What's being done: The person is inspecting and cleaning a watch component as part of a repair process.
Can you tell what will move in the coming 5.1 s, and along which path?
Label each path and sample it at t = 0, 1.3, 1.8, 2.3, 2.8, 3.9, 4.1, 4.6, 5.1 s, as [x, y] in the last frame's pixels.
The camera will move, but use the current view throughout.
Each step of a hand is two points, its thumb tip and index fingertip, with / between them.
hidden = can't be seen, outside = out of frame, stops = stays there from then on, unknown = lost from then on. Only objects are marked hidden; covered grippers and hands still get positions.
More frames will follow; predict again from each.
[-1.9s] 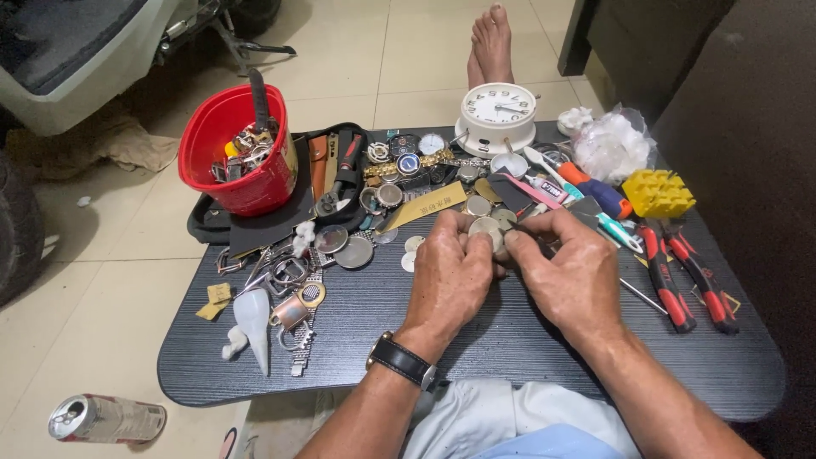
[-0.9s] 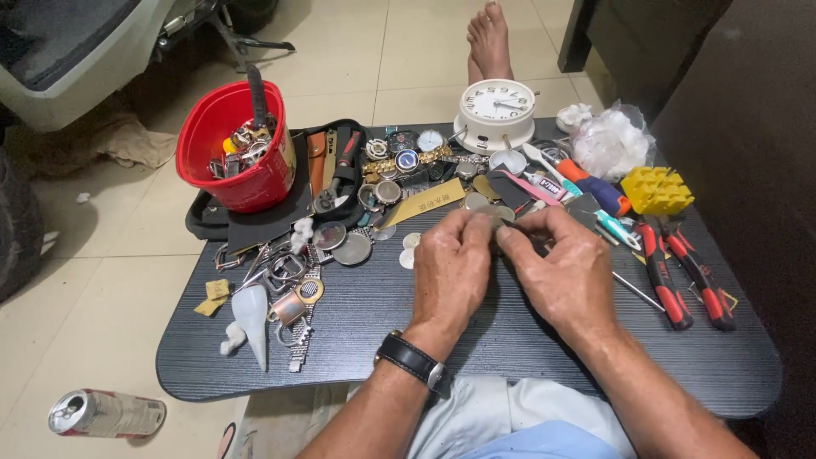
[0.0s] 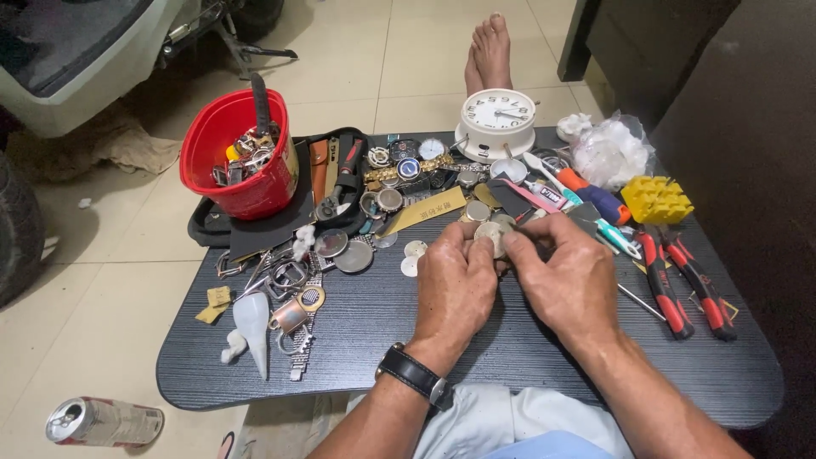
round silver watch dial: [490, 236] [490, 236] [492, 232] [492, 232] [494, 233] [491, 233] [499, 230] [527, 256] [506, 242]
left hand: [480, 242]/[485, 232] [470, 243]/[484, 228] [468, 244]/[480, 223] [474, 244]/[483, 222] [476, 245]/[485, 225] [472, 241]/[480, 224] [471, 241]/[482, 223] [504, 247]/[498, 235] [509, 251]/[504, 254]
right hand: [513, 239]/[519, 235] [507, 245]/[516, 241] [503, 251]/[510, 245] [507, 248]/[512, 242] [505, 251]/[509, 243] [506, 243]/[514, 242] [507, 247]/[516, 242] [552, 220]/[556, 223] [552, 219]/[559, 222]

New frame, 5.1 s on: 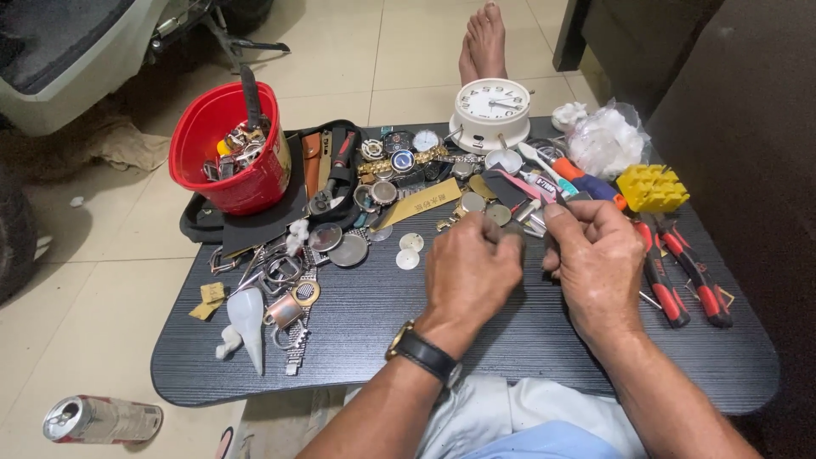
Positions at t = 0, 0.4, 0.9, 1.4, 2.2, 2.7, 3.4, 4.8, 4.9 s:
round silver watch dial: [503, 234] [486, 222] [490, 225] [490, 227] [485, 231] [491, 233] [489, 231] [480, 223] [483, 222]
thin dark metal tool: [511, 230] [511, 231] [522, 225] [529, 225] [523, 228] [530, 226] [524, 227] [521, 227] [510, 230]
left hand: [507, 243]/[501, 246] [469, 226]/[476, 212] [475, 229]/[483, 213] [475, 231]/[484, 216] [482, 235]/[482, 221] [488, 240]/[492, 227] [485, 235]/[485, 224] [470, 222]/[478, 215] [470, 220]/[478, 217]
right hand: [549, 210]/[556, 214] [510, 238]/[521, 236] [511, 233]/[522, 230] [521, 229]/[529, 227] [513, 235]/[521, 234] [516, 229]/[525, 230] [514, 234]/[522, 231] [510, 231]/[520, 231] [504, 240]/[514, 238]

